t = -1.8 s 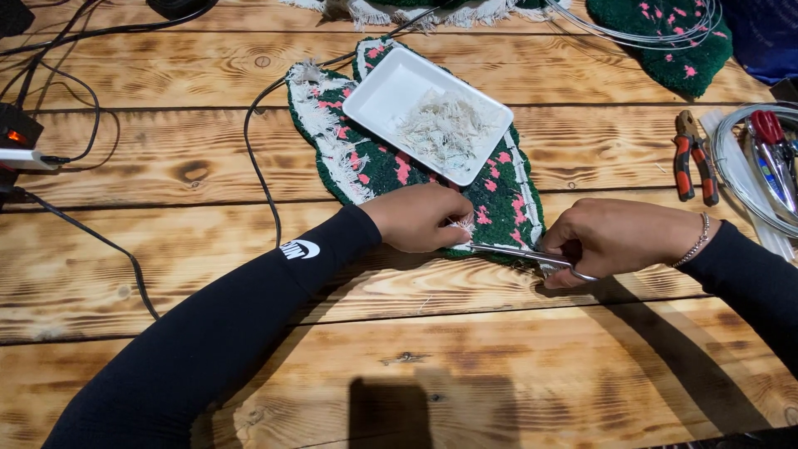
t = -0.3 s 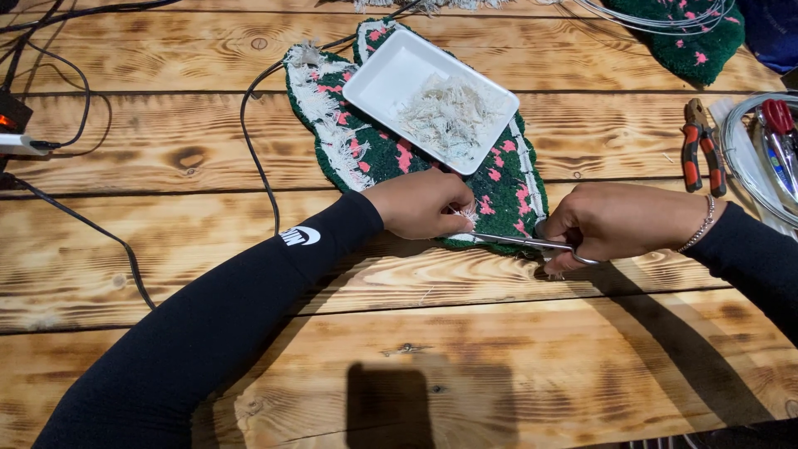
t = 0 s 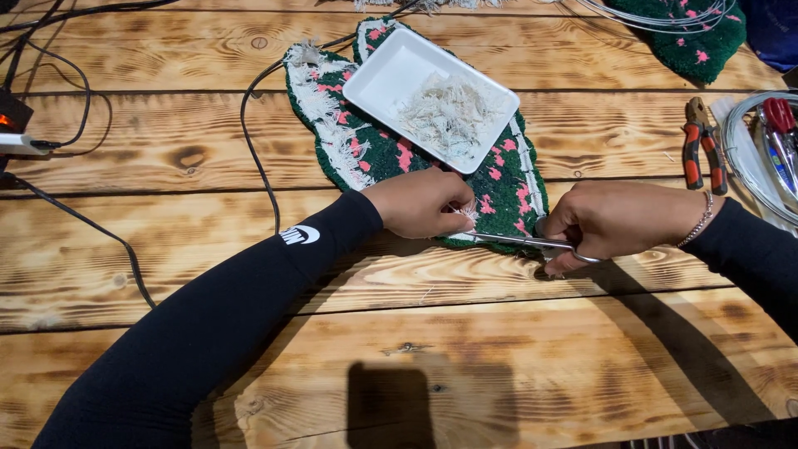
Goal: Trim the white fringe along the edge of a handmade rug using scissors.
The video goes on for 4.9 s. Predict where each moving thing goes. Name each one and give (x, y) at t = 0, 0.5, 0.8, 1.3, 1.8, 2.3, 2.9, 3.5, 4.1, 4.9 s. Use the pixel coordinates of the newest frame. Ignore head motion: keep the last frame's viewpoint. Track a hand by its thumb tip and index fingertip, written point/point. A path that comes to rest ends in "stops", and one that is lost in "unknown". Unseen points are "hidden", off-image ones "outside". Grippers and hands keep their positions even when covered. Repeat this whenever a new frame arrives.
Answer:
metal scissors: (526, 241) (526, 240) (526, 239) (523, 239) (518, 239) (519, 239) (519, 239) (526, 238) (537, 226) (531, 226)
tuft of white fringe: (466, 216) (466, 214) (467, 214) (467, 213) (468, 214) (467, 221) (469, 219) (467, 199) hidden hidden
left hand: (471, 225)/(456, 217) (471, 225)/(458, 216) (471, 225)/(456, 218) (470, 224)/(457, 216) (472, 227)/(456, 222) (458, 230)/(464, 214) (461, 225)/(466, 212) (463, 209)/(472, 200) (450, 169)/(448, 160) (432, 293)/(421, 289)

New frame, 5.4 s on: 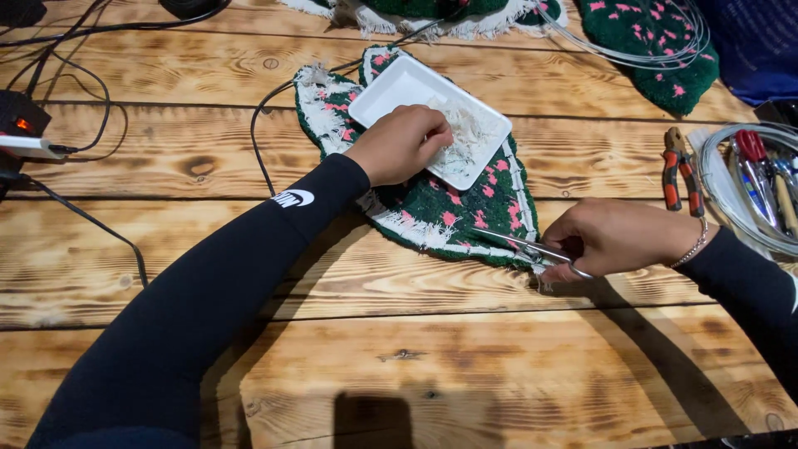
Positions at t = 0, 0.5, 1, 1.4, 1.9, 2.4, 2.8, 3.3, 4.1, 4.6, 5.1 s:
metal scissors: (529, 246) (533, 244) (516, 251) (504, 251) (498, 249) (502, 251) (502, 251) (503, 254) (494, 249) stops
tuft of white fringe: hidden hidden (441, 236) (441, 234) (450, 232) (448, 227) (450, 221) (448, 218) (450, 216) (443, 224) (446, 222)
left hand: (449, 139)/(438, 143) (457, 183)/(442, 184) (434, 237)/(444, 231) (431, 234)/(436, 230) (446, 237)/(449, 230) (448, 236)/(438, 229) (450, 234)/(442, 225) (449, 231)/(434, 222) (450, 230)/(436, 223) (439, 235)/(434, 226) (443, 233)/(436, 226)
right hand: (543, 285)/(551, 269) (544, 283)/(553, 267) (531, 291)/(548, 270) (519, 289)/(540, 266) (519, 287)/(536, 263) (520, 289)/(539, 264) (517, 290)/(535, 266) (514, 292)/(527, 270) (517, 276)/(523, 261) (512, 278)/(520, 259) (514, 273)/(526, 252)

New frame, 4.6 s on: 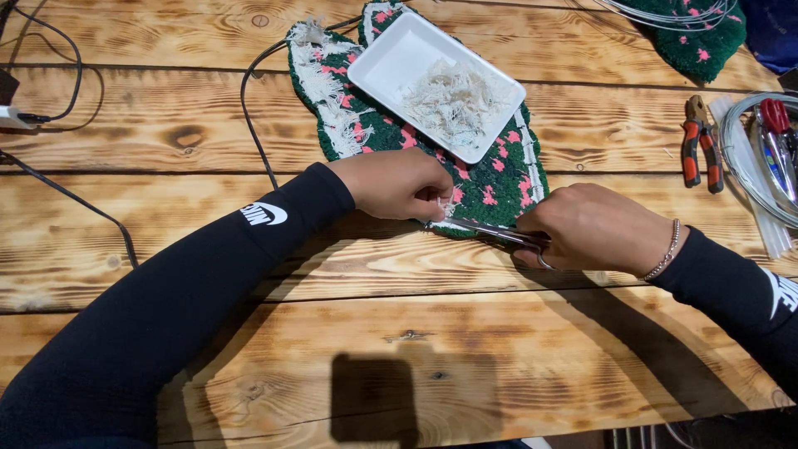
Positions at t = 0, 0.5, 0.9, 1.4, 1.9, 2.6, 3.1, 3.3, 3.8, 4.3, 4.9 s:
left hand: (441, 216)/(435, 207) (445, 214)/(438, 207) (447, 212)/(438, 209) (448, 212)/(439, 209) (451, 212)/(442, 211) (451, 210)/(443, 207) (442, 208)/(433, 203) (442, 203)/(436, 197) (457, 94)/(447, 67) (423, 243)/(424, 224) (429, 220)/(422, 216)
right hand: (517, 261)/(525, 242) (518, 256)/(531, 234) (514, 264)/(532, 240) (513, 270)/(537, 240) (509, 268)/(537, 243) (506, 266)/(533, 243) (509, 273)/(534, 248) (509, 273)/(535, 248) (515, 276)/(540, 251) (519, 277)/(538, 251) (514, 268)/(521, 244)

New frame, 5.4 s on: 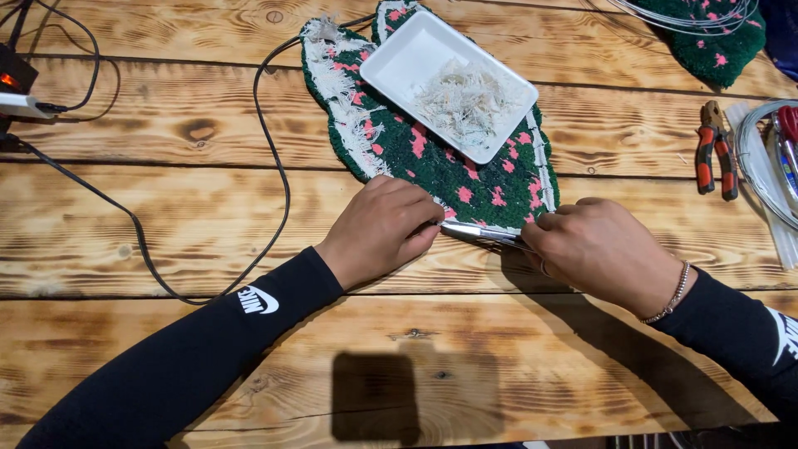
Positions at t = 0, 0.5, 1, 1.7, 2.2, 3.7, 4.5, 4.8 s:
left hand: (436, 231)/(436, 220) (445, 221)/(435, 217) (435, 218)/(427, 215) (426, 225)/(429, 215) (425, 219)/(420, 214) (432, 226)/(425, 220) (425, 224)/(417, 220) (430, 223)/(426, 216)
right hand: (538, 253)/(542, 241) (531, 252)/(539, 243) (538, 255)/(534, 243) (535, 255)/(531, 238) (528, 255)/(531, 242) (513, 276)/(541, 287) (501, 274)/(525, 285) (501, 273)/(526, 284)

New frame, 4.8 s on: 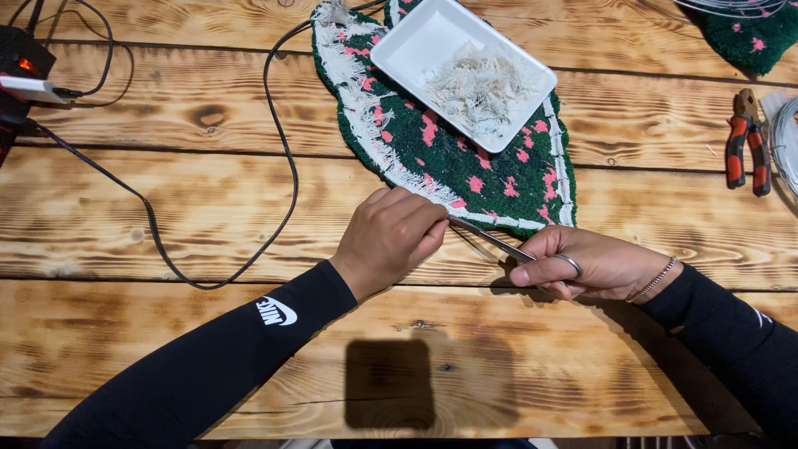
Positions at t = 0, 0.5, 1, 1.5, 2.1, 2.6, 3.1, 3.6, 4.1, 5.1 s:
left hand: (444, 225)/(441, 217) (441, 224)/(440, 218) (438, 224)/(435, 220) (443, 225)/(433, 223) (441, 224)/(437, 220) (447, 152)/(442, 149) (438, 140)/(434, 137) (444, 230)/(432, 226) (438, 223)/(433, 227) (442, 229)/(432, 229)
right hand: (517, 277)/(542, 289) (507, 286)/(542, 296) (510, 292)/(543, 304) (503, 297)/(555, 303) (499, 293)/(554, 297) (515, 303)/(569, 301) (515, 300)/(570, 296) (510, 296)/(554, 303) (502, 297)/(548, 301) (497, 301)/(551, 303)

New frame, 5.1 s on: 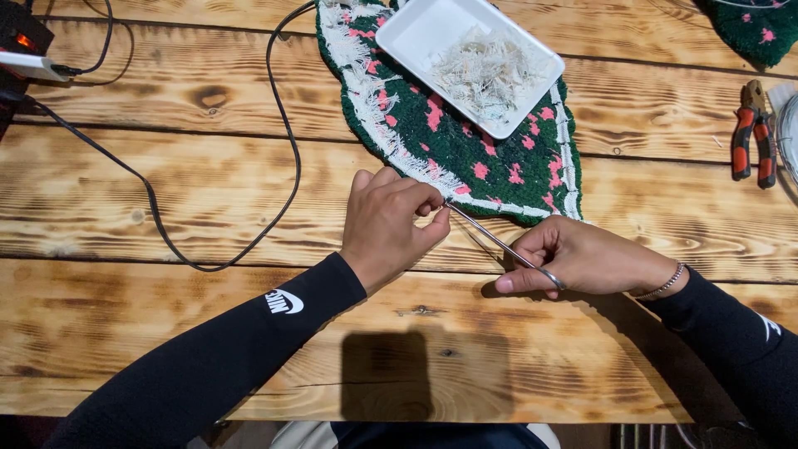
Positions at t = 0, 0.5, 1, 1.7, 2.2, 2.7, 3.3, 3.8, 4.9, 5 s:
metal scissors: (499, 242) (501, 241) (508, 246) (515, 245) (516, 235) (544, 210) (590, 201) (580, 228) (677, 166) (677, 169)
green and pink leaf-shaped rug: (448, 110) (448, 110) (448, 110) (448, 110) (448, 110) (448, 110) (469, 115) (462, 119) stops
white foam tray with yarn scraps: (469, 60) (469, 60) (469, 60) (469, 60) (469, 60) (469, 60) (485, 53) (471, 56) stops
left hand: (445, 213)/(435, 213) (446, 206)/(438, 212) (430, 212)/(427, 213) (438, 217)/(432, 214) (501, 59)/(477, 67) (450, 160)/(441, 153) (460, 210)/(461, 195) (498, 200)/(502, 194) (552, 169)/(547, 165) (531, 104)/(523, 100)
right hand: (499, 287)/(554, 289) (496, 283)/(554, 285) (511, 290)/(560, 295) (517, 291)/(559, 298) (519, 280)/(534, 293) (537, 272)/(543, 272) (584, 250)/(578, 244) (595, 279)/(600, 257) (648, 215)/(665, 226) (648, 218)/(665, 226)

